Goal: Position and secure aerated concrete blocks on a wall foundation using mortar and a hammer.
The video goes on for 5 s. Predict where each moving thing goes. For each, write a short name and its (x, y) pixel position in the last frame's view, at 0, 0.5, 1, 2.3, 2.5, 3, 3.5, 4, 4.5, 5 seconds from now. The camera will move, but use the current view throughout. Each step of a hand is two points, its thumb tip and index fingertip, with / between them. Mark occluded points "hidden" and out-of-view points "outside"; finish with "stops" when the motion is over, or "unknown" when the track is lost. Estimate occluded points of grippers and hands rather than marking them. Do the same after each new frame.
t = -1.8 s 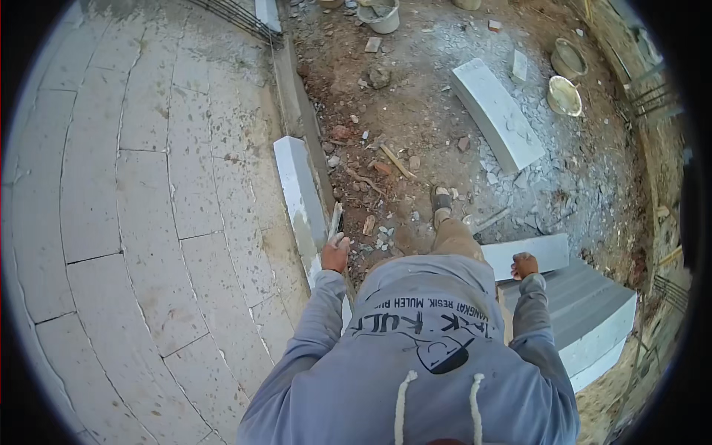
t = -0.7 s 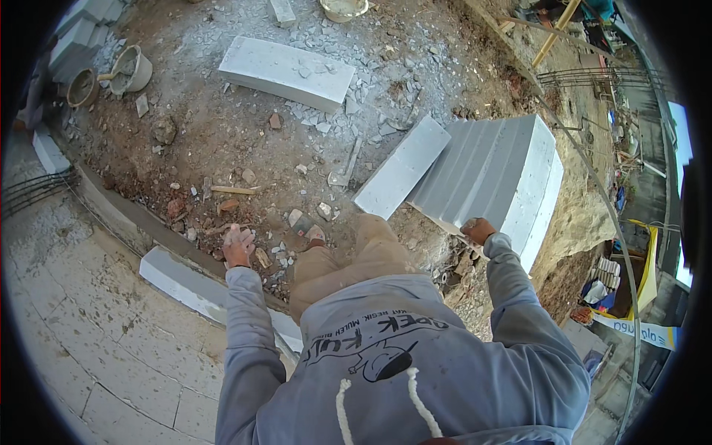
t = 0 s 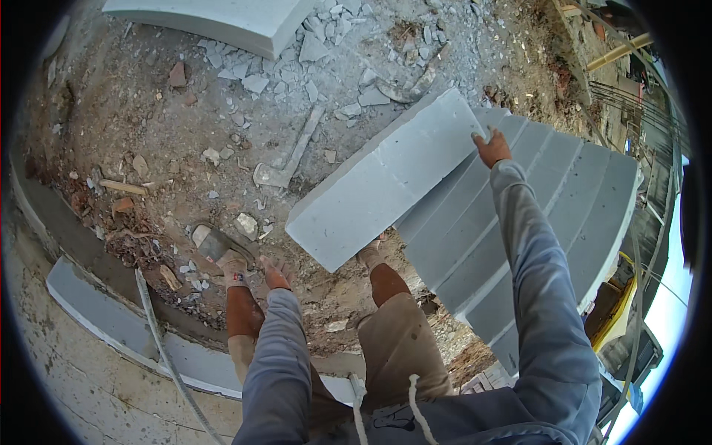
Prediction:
light grey aerated concrete block: (384, 178) (380, 181) (376, 216) (345, 202) (305, 214) (54, 334) hidden hidden hidden (21, 242)
left hand: (259, 254)/(271, 256) (293, 240)/(302, 228) (280, 270)/(294, 261) (303, 263)/(286, 218) (251, 265)/(242, 215) (93, 391)/(43, 354) unknown
right hand: (474, 134)/(490, 128) (468, 102)/(483, 114) (447, 125)/(467, 133) (424, 169)/(394, 137) (412, 196)/(387, 149) unknown

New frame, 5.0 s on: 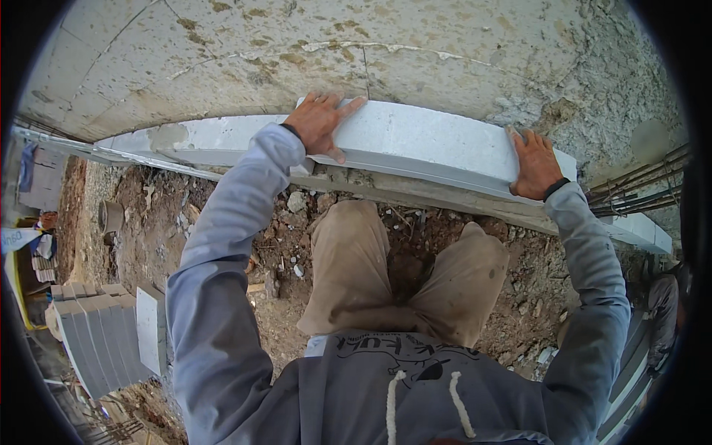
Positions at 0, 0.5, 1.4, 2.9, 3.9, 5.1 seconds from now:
light grey aerated concrete block: (434, 147) (421, 154) (419, 159) (420, 162) (415, 158) (416, 156)
left hand: (337, 164)/(361, 100) (336, 172)/(361, 114) (251, 149)/(247, 163) (284, 132)/(283, 134) (280, 143)/(286, 140) (290, 139)/(292, 139)
right hand: (518, 186)/(516, 133) (496, 189)/(493, 143) (540, 158)/(544, 144) (524, 211)/(524, 198) (528, 216)/(530, 205) (420, 174)/(405, 125)

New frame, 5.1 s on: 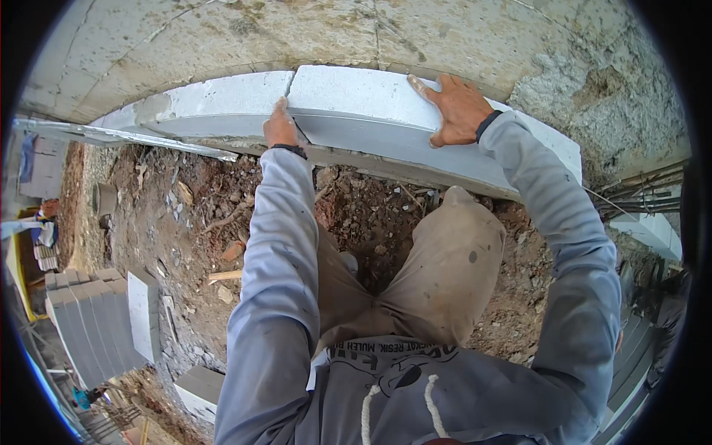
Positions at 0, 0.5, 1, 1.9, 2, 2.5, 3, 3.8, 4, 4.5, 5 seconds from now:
light grey aerated concrete block: (434, 122) (432, 127) (427, 123) (432, 132) (430, 128) (447, 133) (440, 129) (432, 125) (428, 122) (421, 125) (407, 117)
left hand: (282, 101)/(285, 103) (266, 108)/(280, 113) (307, 135)/(294, 135) (291, 129)/(280, 127) (289, 128)/(278, 125) (258, 104)/(256, 105) (283, 101)/(280, 104) (274, 106)/(292, 115) (276, 110)/(291, 115) (283, 113)/(288, 116) (275, 113)/(296, 110)
right hand: (439, 143)/(420, 84) (431, 143)/(419, 83) (402, 105)/(414, 76) (617, 206)/(614, 194) (596, 215)/(591, 206) (558, 169)/(546, 160) (562, 170)/(551, 160) (448, 104)/(458, 75) (386, 103)/(397, 63) (346, 122)/(345, 68) (358, 108)/(356, 53)

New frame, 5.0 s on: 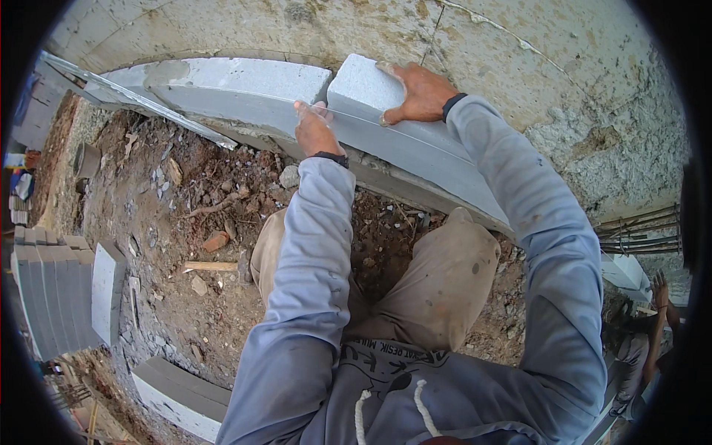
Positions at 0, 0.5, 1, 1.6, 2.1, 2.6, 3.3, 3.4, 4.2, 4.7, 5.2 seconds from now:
light grey aerated concrete block: (428, 139) (464, 120) (561, 129) (630, 168) (651, 202) (651, 221) (635, 211) (646, 199) hidden hidden (122, 378)
left hand: (300, 108)/(317, 110) (268, 97)/(289, 96) (431, 64)/(454, 71) (599, 158)/(582, 136) (610, 200)/(595, 157) (593, 183)/(582, 163) (654, 161)/(635, 139) (650, 147)/(635, 132) unknown
right hand: (388, 121)/(393, 69) (473, 95)/(466, 25) (629, 149)/(635, 82) (682, 242)/(682, 216) (678, 258)/(682, 237) (675, 279)/(682, 257) unknown

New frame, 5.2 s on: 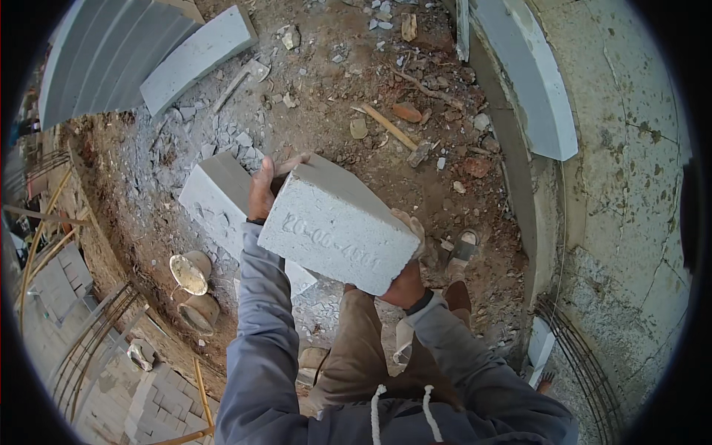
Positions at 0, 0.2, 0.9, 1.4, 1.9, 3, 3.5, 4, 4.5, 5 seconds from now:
light grey aerated concrete block: (337, 226) (290, 226) (259, 242) (237, 244) (256, 256) (347, 221) (408, 208) (337, 213) (277, 242) (357, 237)
curved metal machete: hidden hidden (160, 132) (160, 132) (160, 132) (160, 132) (157, 137) (154, 144) (150, 153) (159, 244)
left hand: (257, 162)/(298, 165) (206, 192)/(240, 177) (232, 266)/(234, 264) (241, 267)/(235, 277) (271, 286)/(274, 293) (376, 318)/(407, 314) (467, 353)/(476, 321) (368, 323)/(395, 293) (315, 305)/(335, 287) (439, 259)/(444, 229)
right hand: (354, 283)/(377, 236) (321, 279)/(355, 232) (334, 295)/(321, 255) (343, 225)/(324, 209) (272, 95)/(271, 79) (188, 90)/(188, 87) unknown

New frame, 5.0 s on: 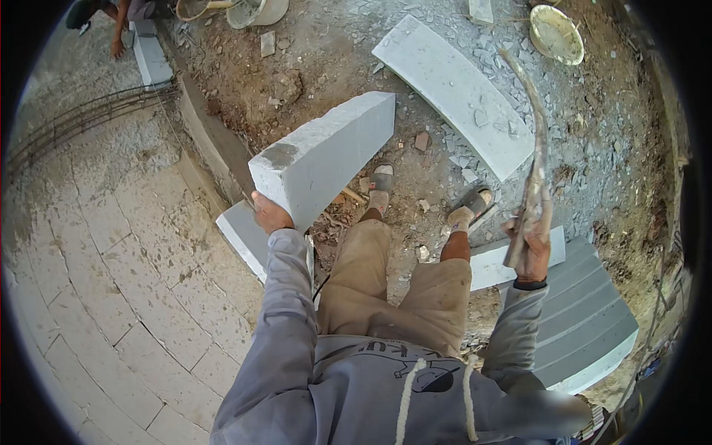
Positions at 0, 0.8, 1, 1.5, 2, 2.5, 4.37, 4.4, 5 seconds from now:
light grey aerated concrete block: (323, 154) (298, 103) (298, 95) stops
curved metal machete: (536, 156) (253, 52) (263, 13) (275, 4) (303, 11) (267, 47) outside (291, 5) (293, 46)
left hand: (255, 192)/(265, 191) (266, 110)/(272, 128) (267, 98)/(272, 117) (266, 97)/(271, 115) (266, 95)/(269, 113) (265, 98)/(266, 118) (260, 100)/(263, 118) stops
right hand: (525, 221)/(538, 189) (296, 111)/(308, 84) (274, 64)/(278, 39) (281, 55)/(291, 32) (333, 57)/(347, 51) (305, 70)/(315, 55) (300, 39)/(310, 29) (304, 45)/(314, 35) (333, 67)/(342, 57)

